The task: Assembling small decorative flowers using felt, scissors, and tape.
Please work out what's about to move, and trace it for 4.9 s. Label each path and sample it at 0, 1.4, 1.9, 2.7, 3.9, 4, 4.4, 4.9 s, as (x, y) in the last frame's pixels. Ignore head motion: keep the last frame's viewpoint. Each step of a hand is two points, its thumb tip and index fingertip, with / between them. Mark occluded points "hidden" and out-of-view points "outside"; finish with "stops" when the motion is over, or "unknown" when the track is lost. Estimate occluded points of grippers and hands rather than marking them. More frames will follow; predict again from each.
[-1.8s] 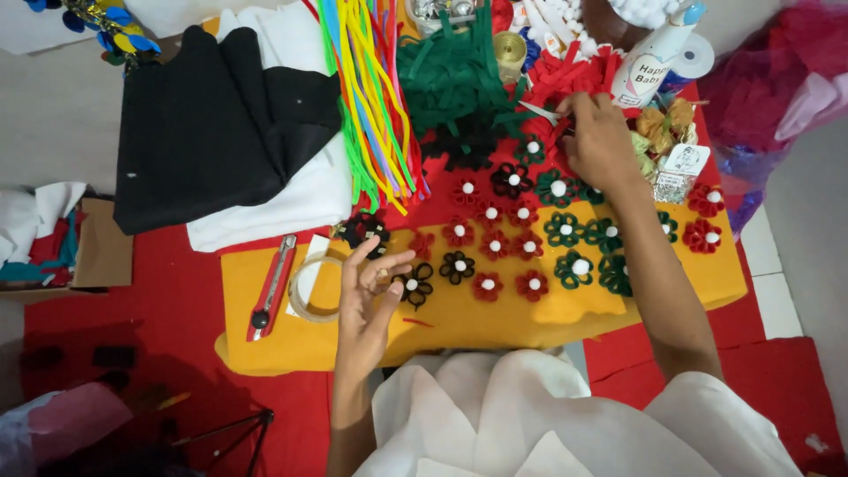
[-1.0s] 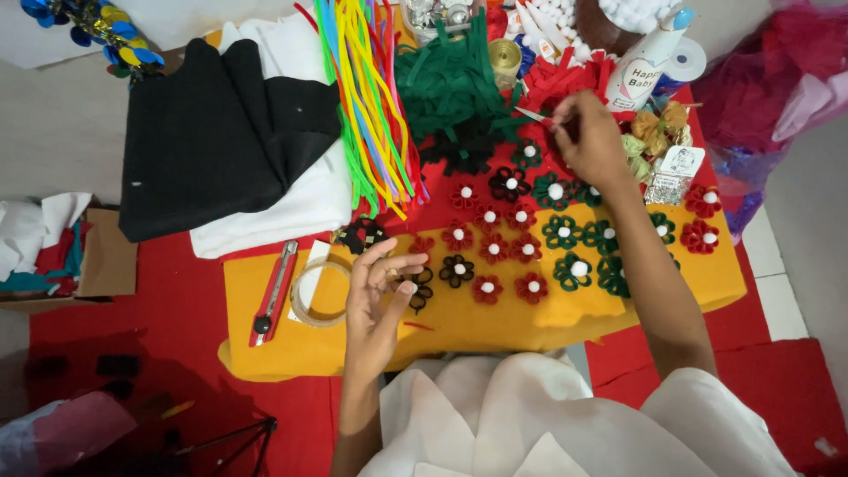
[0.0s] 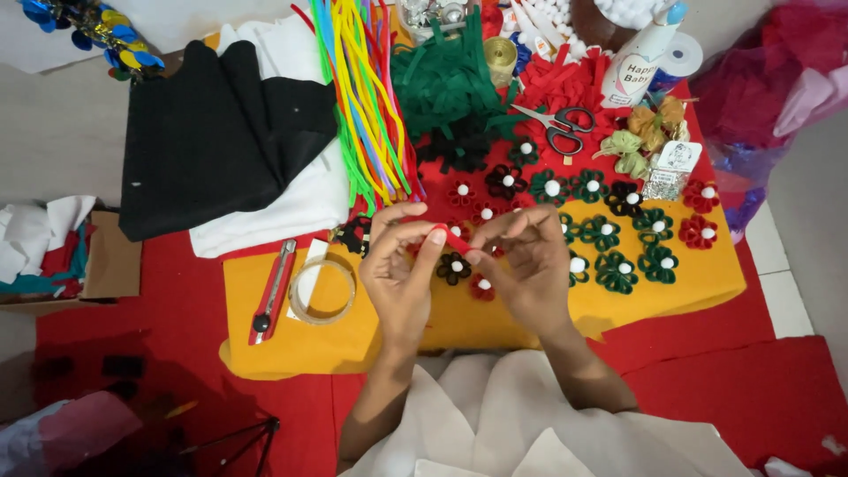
small red felt strip: (454, 241) (470, 265) (448, 257) (451, 263) (474, 272) (475, 269) (472, 263) (460, 269)
left hand: (444, 231)/(442, 229) (481, 277)/(463, 244) (451, 256)/(447, 255) (458, 264)/(448, 261) (466, 280)/(457, 245) (459, 283)/(459, 247) (460, 282)/(461, 249) (453, 272)/(454, 268)
right hand: (469, 253)/(507, 235) (478, 262)/(523, 256) (488, 262)/(493, 261) (467, 254)/(464, 254) (486, 268)/(487, 264) (486, 267)/(489, 263) (489, 259)/(483, 259) (483, 258)/(471, 255)

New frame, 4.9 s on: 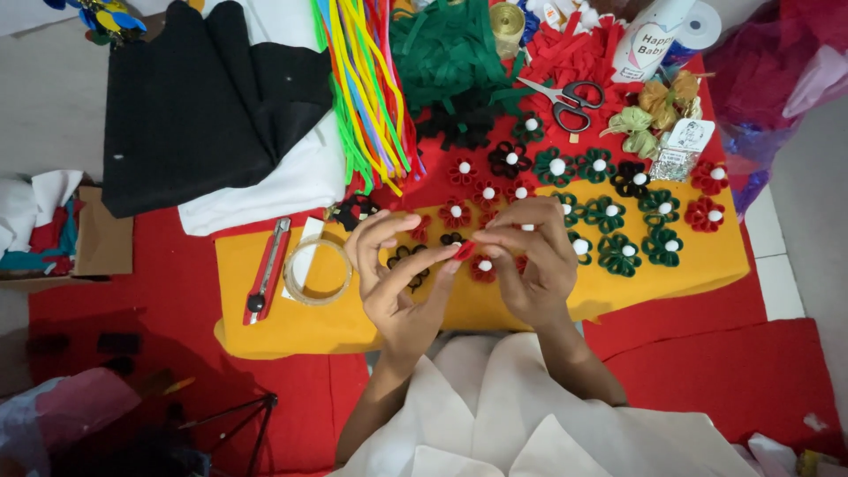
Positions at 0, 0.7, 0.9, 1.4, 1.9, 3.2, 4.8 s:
small red felt strip: (464, 250) (447, 227) hidden hidden hidden hidden hidden
left hand: (456, 253)/(457, 249) (395, 235)/(401, 225) (396, 247)/(392, 226) (407, 242)/(408, 209) (414, 232)/(409, 211) (403, 239)/(410, 205) (349, 251)/(349, 220)
right hand: (489, 239)/(475, 236) (452, 223)/(454, 224) (439, 224)/(444, 221) (425, 224)/(439, 225) (427, 221)/(437, 226) (442, 225)/(444, 216) unknown

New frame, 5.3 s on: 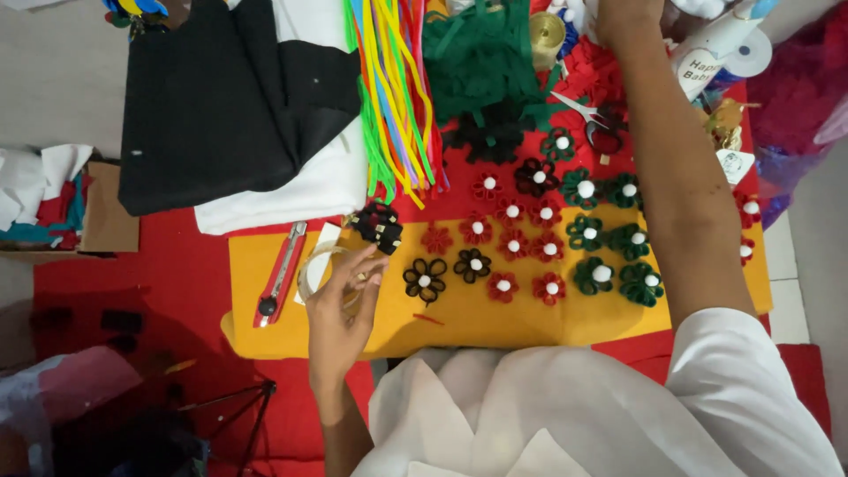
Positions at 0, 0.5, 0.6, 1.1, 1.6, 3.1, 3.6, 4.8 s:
small white pom-pom: hidden hidden (570, 44) (440, 259) stops
left hand: (374, 276)/(374, 245) (388, 292)/(389, 265) (395, 293)/(396, 266) (422, 269)/(424, 238) (425, 263)/(424, 229) (414, 257)/(415, 226) (379, 294)/(386, 256) (506, 335)/(511, 328)

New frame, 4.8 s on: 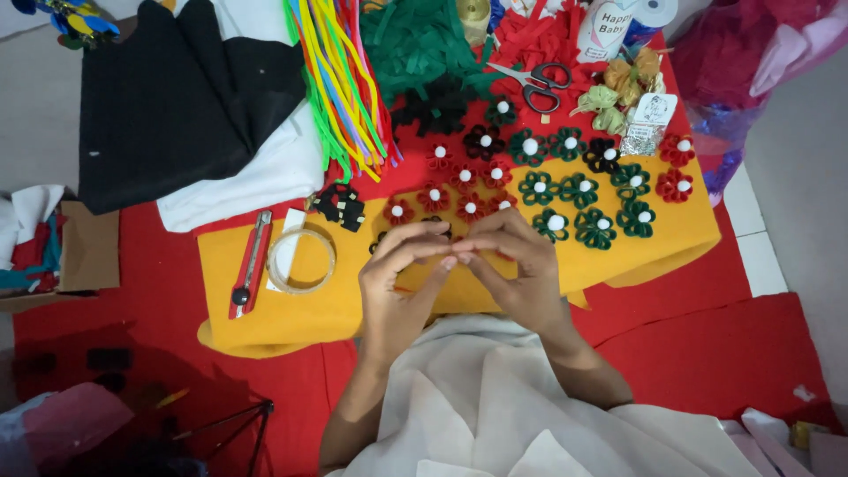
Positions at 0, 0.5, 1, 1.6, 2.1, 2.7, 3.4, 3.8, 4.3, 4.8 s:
black-handled scissors: (531, 82) (531, 82) (531, 82) (531, 82) (531, 82) (531, 82) (531, 82) (535, 79) (588, 33) (555, 178)
roll of yellowish tape: (302, 260) (303, 257) (347, 260) (432, 207) (447, 214) hidden hidden hidden hidden hidden
strip of yellowish tape: hidden hidden hidden hidden (478, 133) (467, 235) (430, 242) (414, 245) (411, 237) (427, 249)
left hand: (453, 256)/(455, 248) (346, 273)/(318, 239) (355, 307)/(317, 284) (432, 262)/(391, 261) (453, 261)/(411, 286) (378, 273)/(362, 224) (428, 229)/(399, 163) (410, 212)/(358, 159) (409, 194)/(364, 155) (433, 207)/(395, 163)
right hand: (458, 251)/(453, 245) (524, 200)/(521, 179) (547, 190)/(550, 170) (465, 213)/(470, 202) (493, 85)/(496, 95) (487, 215)/(462, 246) (538, 69)/(530, 64) (550, 94)/(560, 72) (602, 70)/(604, 47) (603, 213)/(583, 158)

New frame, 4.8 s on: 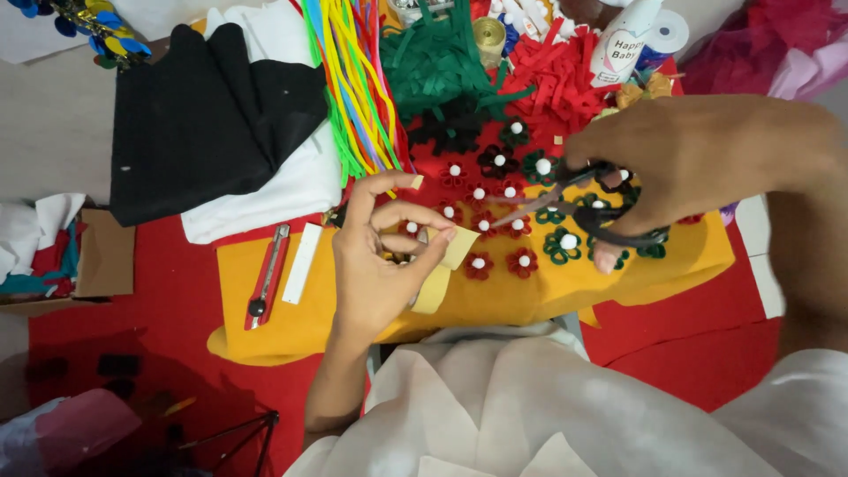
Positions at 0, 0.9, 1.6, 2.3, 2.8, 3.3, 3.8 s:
black-handled scissors: (567, 201) (523, 244) (522, 253) (529, 245) (533, 245) (557, 201) (510, 228)
strip of yellowish tape: (444, 269) (447, 292) (447, 303) (453, 301) (462, 290) (453, 296) (433, 259)
left hand: (449, 229)/(414, 186) (464, 254)/(428, 206) (474, 268)/(437, 216) (474, 267)/(439, 222) (479, 296)/(447, 217) (480, 277)/(451, 222) (445, 227)/(396, 198)
right hand: (615, 237)/(595, 183) (580, 277)/(603, 202) (584, 316)/(600, 201) (583, 288)/(598, 187) (586, 287)/(604, 181) (616, 268)/(642, 187) (542, 286)/(568, 209)

